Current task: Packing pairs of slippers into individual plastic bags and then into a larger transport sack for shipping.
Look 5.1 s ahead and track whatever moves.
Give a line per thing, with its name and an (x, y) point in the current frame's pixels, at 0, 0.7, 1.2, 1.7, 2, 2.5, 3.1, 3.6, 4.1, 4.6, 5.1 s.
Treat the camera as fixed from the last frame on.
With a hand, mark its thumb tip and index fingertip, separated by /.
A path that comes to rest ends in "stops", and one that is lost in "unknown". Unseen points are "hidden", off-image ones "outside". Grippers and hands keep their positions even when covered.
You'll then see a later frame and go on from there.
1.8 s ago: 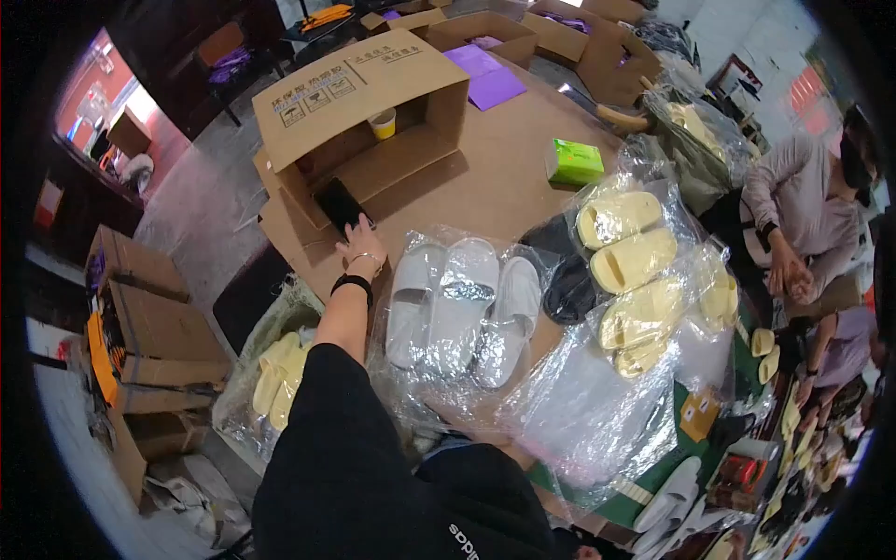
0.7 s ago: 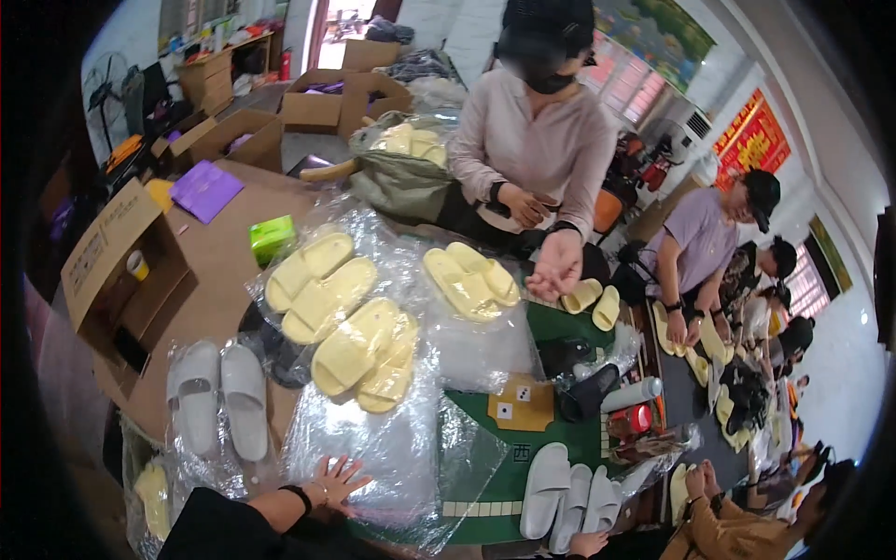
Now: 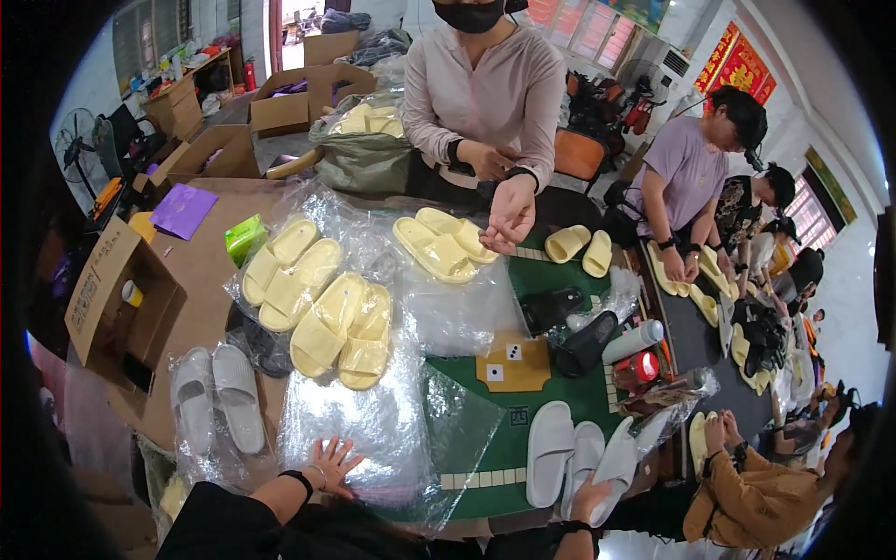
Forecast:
pair of white slippers: (564, 459) (503, 436) (456, 438) (457, 449) stops
right hand: (591, 476)/(607, 476) (488, 470)/(513, 462) (427, 477)/(446, 467) (265, 452)/(275, 434) (272, 453)/(280, 433) (306, 456)/(310, 433) (260, 468)/(269, 455) (211, 484)/(226, 474) (255, 467)/(260, 437) (250, 468)/(245, 443) (218, 464)/(216, 445)

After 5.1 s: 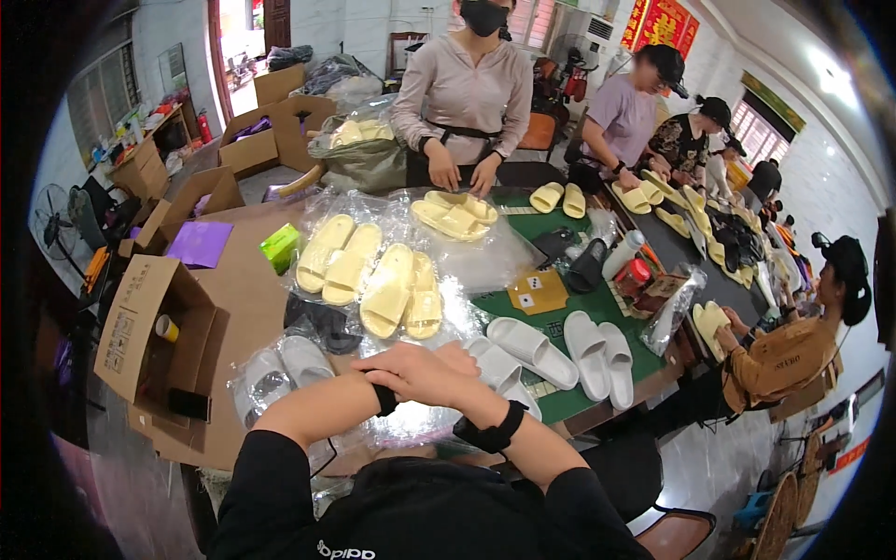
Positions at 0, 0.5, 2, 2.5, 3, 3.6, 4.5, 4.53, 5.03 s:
pair of white slippers: (518, 364) (518, 364) (518, 364) (522, 366) (524, 373) (558, 443) (563, 469) (564, 470) (543, 458)
clear plastic bag: hidden hidden hidden hidden (449, 369) (469, 355) (488, 363) stops
left hand: (457, 379)/(459, 377) (479, 318)/(478, 313) (462, 357)/(463, 356) (437, 366)/(438, 363) (456, 456)/(472, 425) (472, 415)/(480, 404) (481, 431)/(491, 401) (479, 430)/(490, 402) (484, 419)/(496, 403)
right hand: (370, 377)/(360, 366) (330, 418)/(315, 388) (483, 381)/(478, 385) (543, 382)/(555, 360) (528, 384)/(532, 375) (565, 453)/(569, 436) (575, 478)/(579, 465) (575, 478)/(579, 466) (553, 468)/(553, 454)

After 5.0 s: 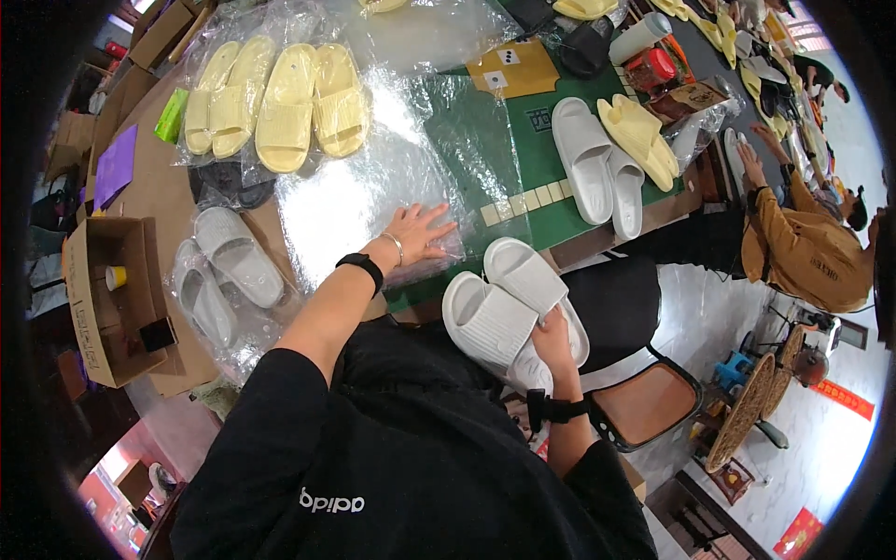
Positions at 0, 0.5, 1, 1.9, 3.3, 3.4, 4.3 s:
pair of white slippers: (514, 311) (510, 300) (503, 257) (456, 96) (206, 243) stops
pair of yellow slippers: (638, 140) (638, 140) (638, 140) (638, 140) (646, 135) (640, 133) (640, 114)
clear plastic bag: (441, 171) (467, 164) (491, 193) (422, 126) (213, 260) stops
left hand: (439, 250)/(453, 224) (462, 227)/(475, 206) (489, 253)/(507, 226) (406, 272)/(297, 204) (333, 272)/(319, 236) (372, 278)/(357, 235) (410, 288)/(384, 229)
right hand: (531, 318)/(530, 298) (528, 302)/(528, 281) (507, 258)/(515, 244) (459, 139)/(470, 126) (634, 182)/(644, 174) (648, 172)/(660, 165) (620, 125)/(631, 132)

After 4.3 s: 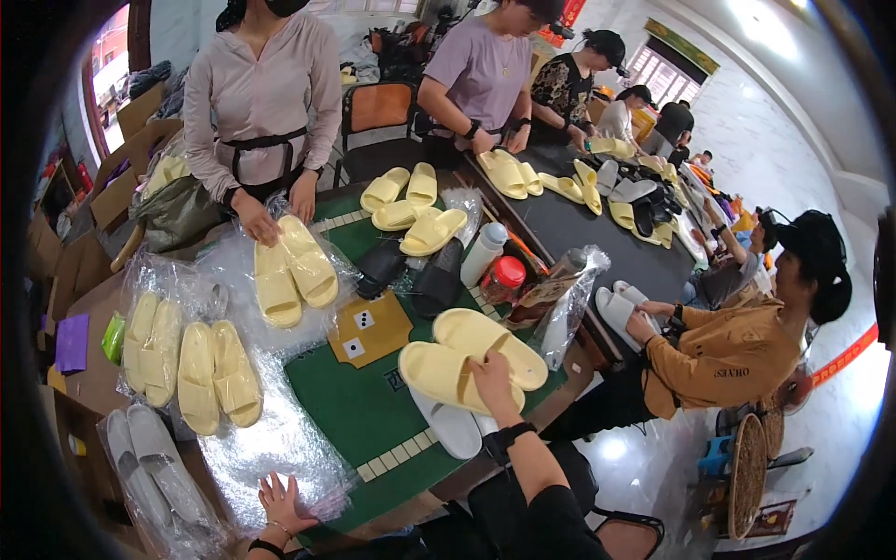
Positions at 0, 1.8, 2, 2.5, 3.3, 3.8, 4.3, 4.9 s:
pair of yellow slippers: (472, 361) (317, 482) (317, 482) (330, 466) (370, 533) outside outside outside
clear plastic bag: (273, 455) (273, 455) (273, 455) (273, 455) (273, 455) (281, 447) (274, 442) (266, 438)
left hand: (319, 526)/(289, 479) outside (306, 505)/(306, 498) (311, 528)/(299, 493) (295, 501)/(298, 487) (303, 508)/(294, 480) (313, 514)/(309, 487) (295, 490)/(297, 489)
right hand: (470, 363)/(484, 364) (441, 349)/(427, 343) (429, 399)/(426, 406) (358, 451)/(372, 437) (397, 501)/(408, 489) (414, 527)/(417, 515) stops

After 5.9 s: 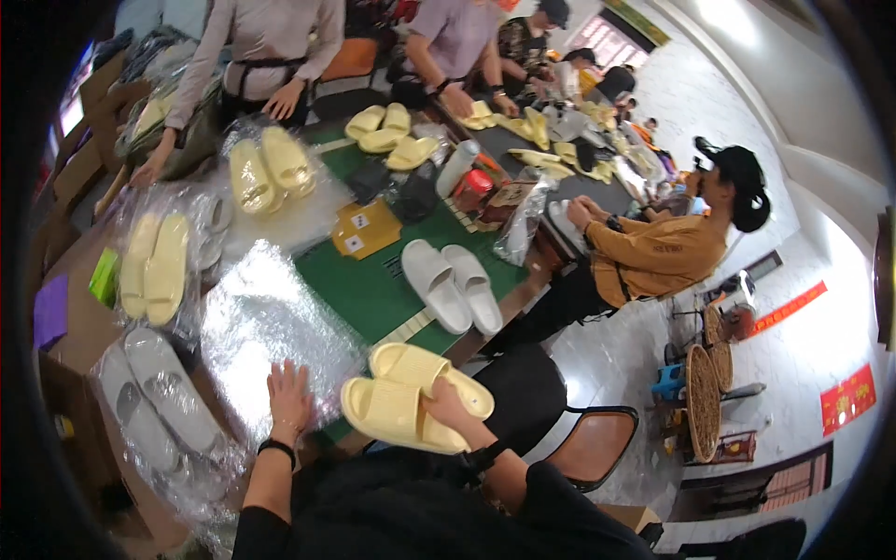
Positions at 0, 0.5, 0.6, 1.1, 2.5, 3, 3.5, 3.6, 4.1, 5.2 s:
pair of yellow slippers: (414, 396) (437, 396) (440, 397) (430, 397) (397, 380) (417, 368) (384, 340) (372, 335) (340, 288) (283, 331)
clear plastic bag: (277, 339) (287, 334) (288, 327) (283, 334) (282, 334) (305, 327) (355, 309) (344, 319) (347, 296) (315, 318)
left hand: (313, 396)/(304, 367) (339, 399)/(332, 371) (334, 395)/(332, 372) (323, 379)/(325, 367) (345, 384)/(332, 353) (345, 374)/(344, 351) (384, 379)/(388, 348) (392, 377)/(395, 345) (439, 410)/(446, 375) (318, 361)/(302, 363)
right hand: (423, 397)/(428, 381) (452, 393)/(453, 379) (451, 393)/(453, 379) (431, 400)/(431, 383) (381, 394)/(388, 385) (386, 385)/(390, 372) (372, 360)/(375, 349) (358, 353)/(361, 339) (333, 327)/(334, 308) (375, 338)/(377, 336)

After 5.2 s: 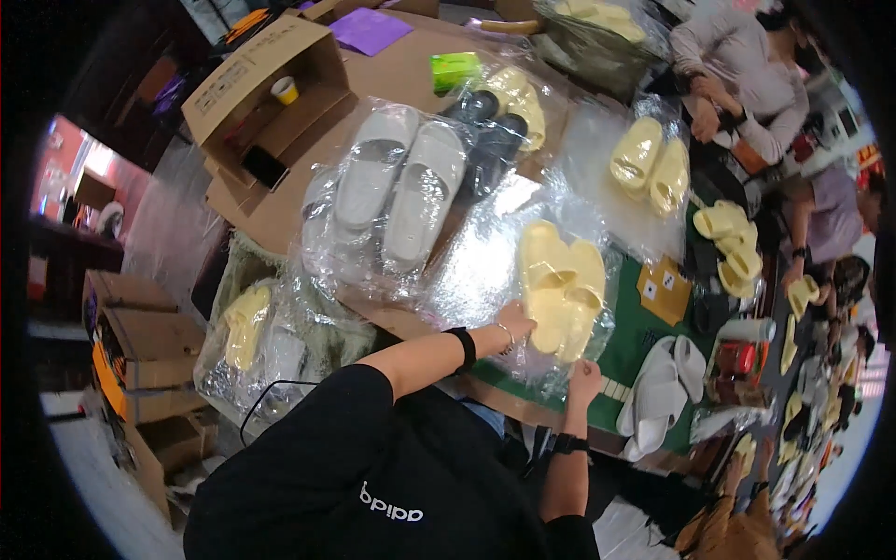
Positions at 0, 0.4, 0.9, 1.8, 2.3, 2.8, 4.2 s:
pair of white slippers: (399, 182) (399, 182) (399, 182) (413, 143) (421, 147) (427, 147) (242, 299)
pair of yellow slippers: (561, 287) (525, 200) (421, 190) (387, 197) (389, 200) (379, 195) (249, 364)
clear plastic bag: (393, 200) (393, 200) (393, 200) (413, 143) (421, 147) (427, 147) (243, 305)
clear plastic bag: (561, 294) (525, 212) (419, 193) (381, 203) (382, 205) (373, 200) (250, 374)
bagged pair of white slippers: (322, 217) (322, 217) (312, 219) (316, 196) (320, 189) (317, 194) (309, 374)
left hand: (536, 324)/(523, 308) (471, 243)/(467, 220) (304, 268)/(283, 251) (336, 222)/(314, 193) (327, 225)/(305, 203) (315, 216)/(304, 204) (228, 411)/(233, 407)
right hand: (580, 361)/(581, 362) (539, 303)/(549, 285) (436, 223)/(433, 224) (387, 238)/(396, 226) (384, 238)/(394, 227) (375, 234)/(383, 224) (301, 337)/(290, 321)

